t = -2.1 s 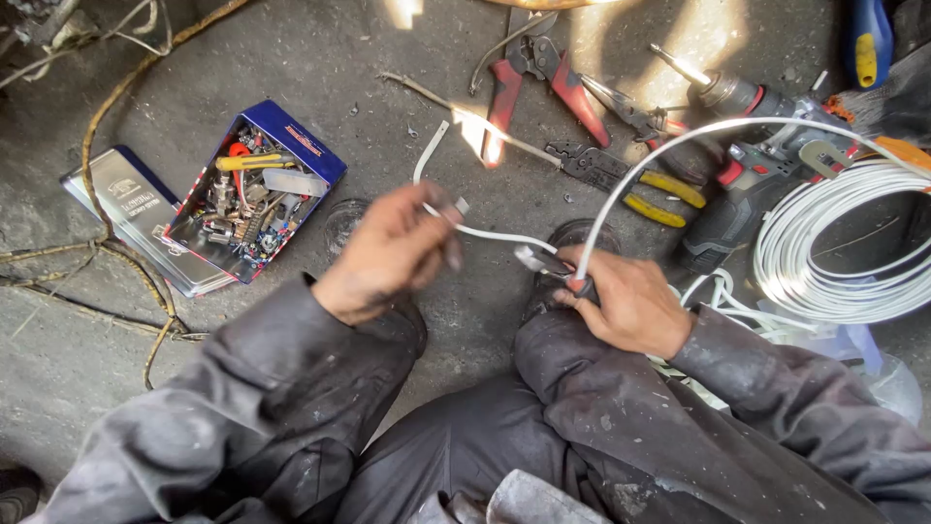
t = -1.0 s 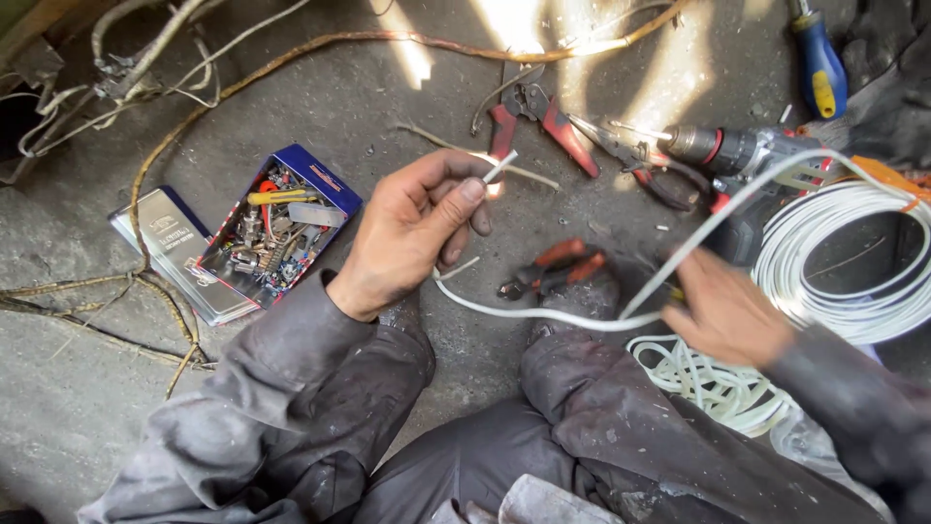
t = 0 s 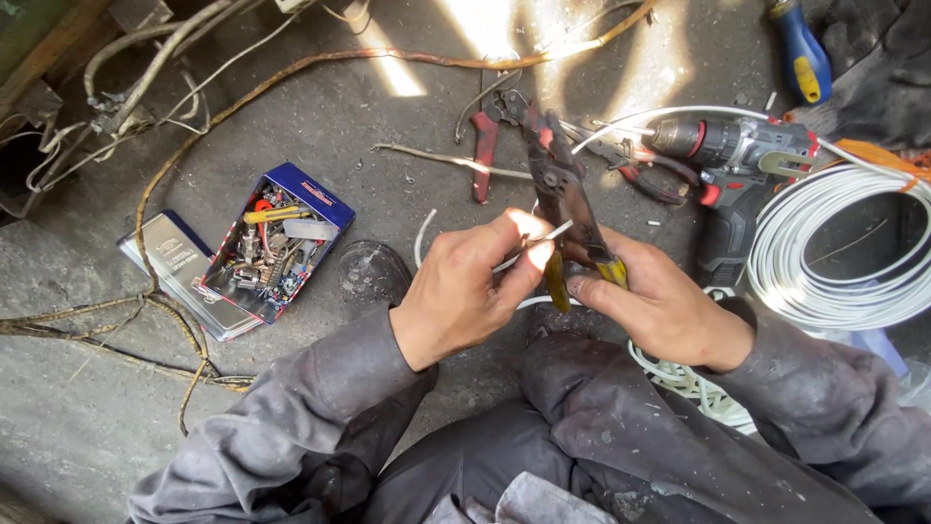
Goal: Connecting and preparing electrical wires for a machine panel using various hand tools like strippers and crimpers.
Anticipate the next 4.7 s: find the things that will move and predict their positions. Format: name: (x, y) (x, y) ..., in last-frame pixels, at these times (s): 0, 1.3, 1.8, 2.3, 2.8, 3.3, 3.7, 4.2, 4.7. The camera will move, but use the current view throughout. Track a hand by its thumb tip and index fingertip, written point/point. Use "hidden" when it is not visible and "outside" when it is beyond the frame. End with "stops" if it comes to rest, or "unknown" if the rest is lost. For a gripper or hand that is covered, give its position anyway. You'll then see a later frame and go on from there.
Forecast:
short white wire piece: (512, 259) (512, 273) (409, 252) (396, 243) (570, 229) (559, 139) (565, 150) (642, 228) (638, 228)
yellow-handled wire stripper: (570, 211) (544, 245) (627, 218) (581, 222) (653, 165) (752, 180) (721, 239) (694, 188) (693, 192)
left hand: (544, 254)/(542, 236) (544, 272)/(552, 248) (412, 248)/(426, 247) (374, 188)/(399, 181) (565, 262)/(586, 206) (578, 193)/(596, 167) (632, 169)/(637, 159) (659, 235)/(663, 216) (654, 234)/(662, 214)
right hand: (576, 288)/(551, 241) (560, 275)/(561, 240) (615, 259)/(600, 224) (546, 263)/(550, 232) (591, 231)/(597, 188) (712, 222)/(701, 179) (703, 267)/(692, 232) (667, 254)/(664, 203) (666, 263)/(711, 164)

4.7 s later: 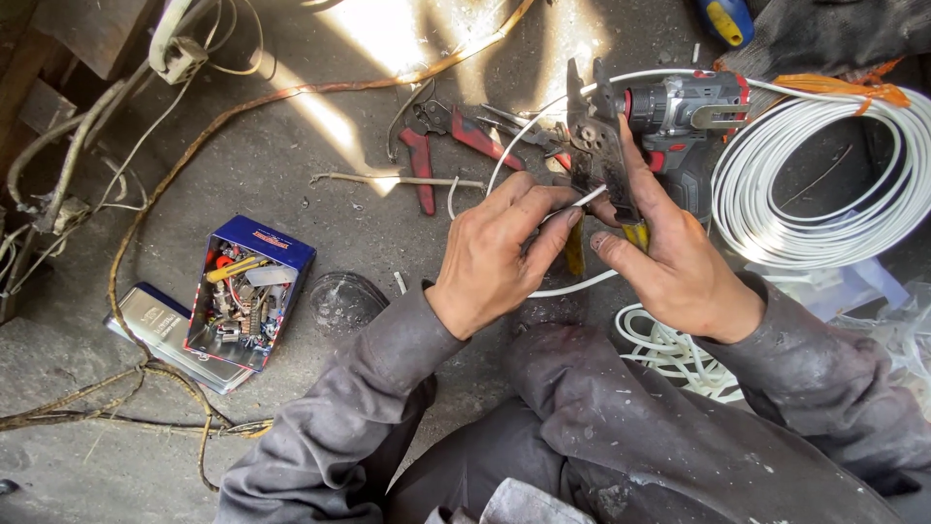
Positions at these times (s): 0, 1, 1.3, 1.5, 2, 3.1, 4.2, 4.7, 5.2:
short white wire piece: (550, 217) (530, 229) (531, 232) (525, 235) (523, 248) (331, 309) (315, 408) (324, 375) (285, 393)
yellow-handled wire stripper: (604, 163) (568, 193) (555, 207) (546, 212) (542, 235) (533, 159) stops
left hand: (569, 219)/(570, 197) (566, 221)/(563, 207) (562, 231)/(566, 204) (556, 234)/(561, 206) (570, 246)/(574, 235) (295, 251)/(318, 241) (284, 450)/(285, 417) (308, 399)/(314, 383) (325, 377)/(320, 375)
right hand: (602, 243)/(621, 126) (567, 236)/(655, 110) (580, 230)/(583, 136) (585, 235)/(579, 143) (591, 247)/(599, 205) (477, 253)/(442, 212) (359, 357)/(350, 346) (351, 358)/(339, 343) (331, 357)/(336, 334)

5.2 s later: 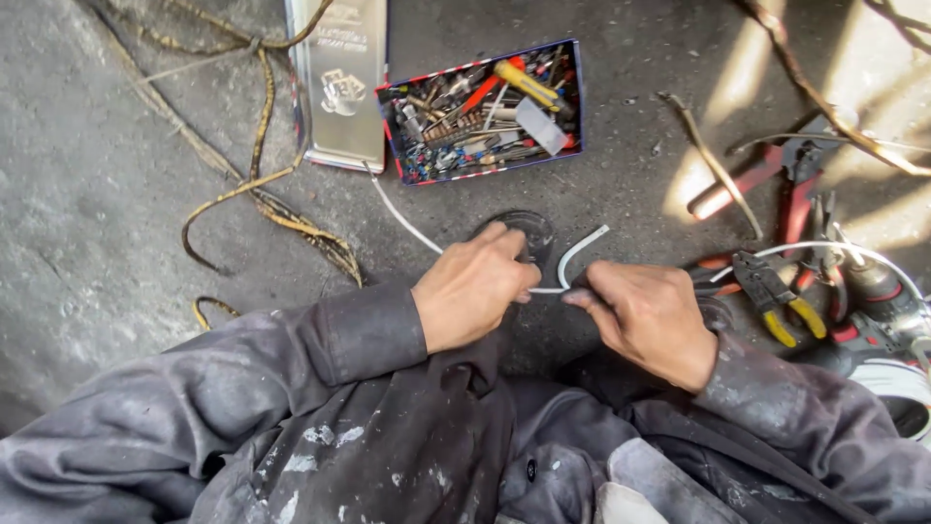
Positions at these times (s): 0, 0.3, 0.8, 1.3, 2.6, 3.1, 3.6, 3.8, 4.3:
short white wire piece: (458, 262) (483, 263) (419, 209) (400, 157) (428, 169) (549, 209) (582, 227) (585, 221) (479, 195)
small wire ferrule: hidden hidden hidden hidden hidden (628, 204) (629, 218) (632, 211) (686, 181)
left hand: (523, 297)/(518, 289) (500, 279)/(483, 259) (437, 222)/(434, 216) (405, 161)/(405, 159) (464, 188)/(475, 184) (554, 217)/(557, 211) (581, 241)/(581, 239) (583, 230)/(590, 231) (404, 47)/(447, 93)
right hand: (567, 299)/(605, 295) (527, 270)/(560, 267) (532, 224)/(537, 216) (536, 232)/(533, 207) (517, 226)/(518, 194) (635, 206)/(632, 194) (634, 223)/(631, 212) (640, 216)/(634, 203) (698, 183)/(690, 186)

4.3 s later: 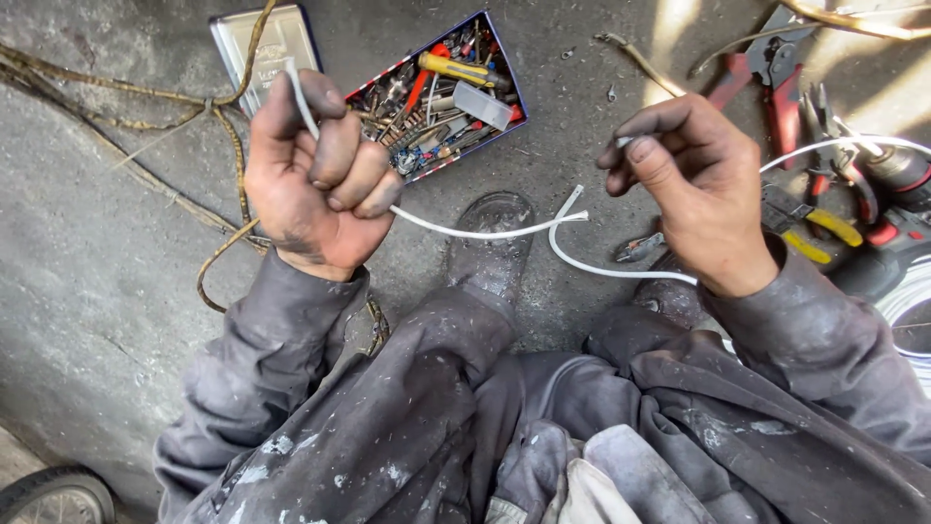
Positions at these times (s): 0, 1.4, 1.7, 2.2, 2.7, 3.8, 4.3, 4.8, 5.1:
short white wire piece: (400, 213) (542, 235) (542, 240) (570, 244) (570, 252) (607, 282) (608, 285) (644, 229) (652, 228)
red-handled crimping tool: (764, 73) (764, 73) (764, 73) (764, 73) (764, 73) outside (821, 383) (683, 239) (663, 253)
small wire ferrule: (624, 141) (576, 226) (577, 233) (602, 241) (622, 205) (682, 252) (688, 240) (685, 218) (685, 219)
left hand: (274, 84)/(329, 121) (549, 256)/(549, 246) (545, 256)/(548, 249) (568, 249)/(573, 242) (602, 214)/(601, 213) (669, 242)/(670, 248) (666, 241)/(662, 243) (655, 233)/(643, 224) (664, 238)/(643, 227)
right hand: (636, 141)/(631, 144) (584, 235)/(588, 211) (578, 244)/(584, 220) (598, 256)/(606, 227) (789, 274)/(855, 233) outside (815, 518)/(776, 317) (672, 340)/(659, 253) (664, 346)/(632, 269)

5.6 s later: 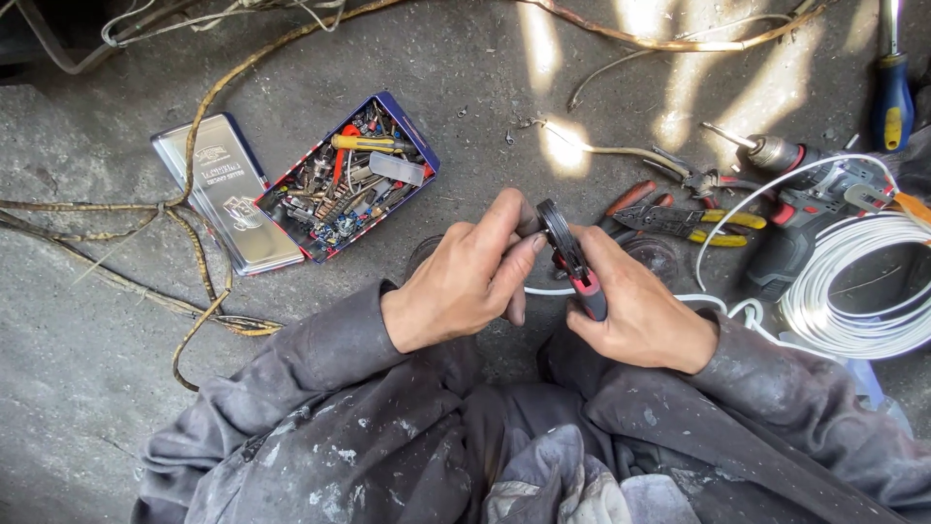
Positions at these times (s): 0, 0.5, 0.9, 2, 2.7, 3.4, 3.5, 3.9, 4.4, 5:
short white wire piece: (521, 242) (513, 242) (474, 260) (478, 265) (501, 249) (481, 250) (483, 250) (496, 247) (513, 241) (507, 243)
orange and black side cutters: (628, 208) (628, 208) (628, 208) (628, 208) (628, 208) (593, 235) (592, 234) (596, 231) (575, 256) (597, 268)
yellow-handled wire stripper: (684, 223) (684, 223) (684, 223) (684, 223) (706, 191) (684, 185) stops
red-handled crimping tool: (570, 259) (563, 257) (535, 252) (528, 200) (513, 195) stops
small wire ferrule: (543, 233) hidden hidden hidden (503, 205) (503, 224) (505, 226) (517, 231) (534, 226) (530, 227)
left hand: (538, 249)/(524, 239) (530, 247)/(521, 242) (508, 241)/(501, 216) (484, 225)/(485, 231) (500, 217)/(511, 212) (493, 235)/(498, 230) (497, 240)/(498, 234) (510, 243)/(511, 239) (525, 241)/(527, 239) (525, 242)/(523, 242)
right hand: (570, 312)/(559, 227) (563, 295)/(558, 239) (539, 278)/(551, 254) (579, 241)/(579, 217) (682, 234)/(703, 187) (625, 239)/(601, 217) (620, 239)/(604, 213) (613, 256)/(617, 219) (571, 299)/(557, 258) (571, 303)/(556, 266)

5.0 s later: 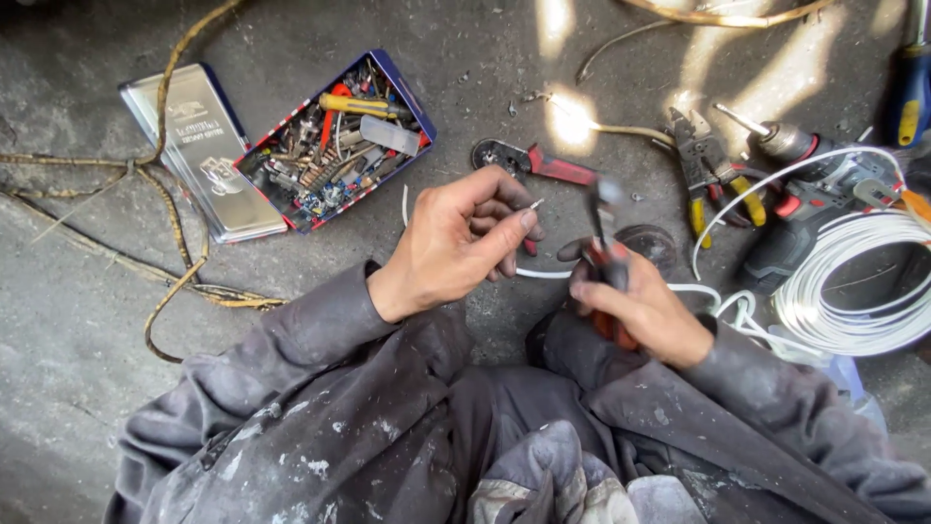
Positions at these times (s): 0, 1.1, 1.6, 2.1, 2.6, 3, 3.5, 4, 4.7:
short white wire piece: (509, 221) (504, 228) (477, 213) (482, 227) (472, 221) (465, 221) (423, 76) outside outside
orange and black side cutters: (610, 255) (557, 244) (531, 227) (535, 235) (531, 226) (576, 149) (586, 140) (566, 152) (566, 152)
small wire ferrule: (535, 204) (526, 215) (498, 197) (504, 213) (495, 204) (488, 197) hidden hidden hidden
left hand: (529, 221)/(527, 220) (523, 230)/(520, 232) (489, 208)/(498, 205) (495, 225)/(501, 216) (490, 226)/(485, 229) (472, 206)/(490, 197) (434, 75)/(392, 48) outside outside
right hand: (577, 288)/(562, 246) (559, 279)/(556, 235) (516, 258)/(535, 232) (524, 274)/(530, 235) (528, 248)/(545, 221) (575, 193)/(580, 133) (579, 186)/(581, 145) (683, 274)/(696, 224) (622, 255)/(641, 217)

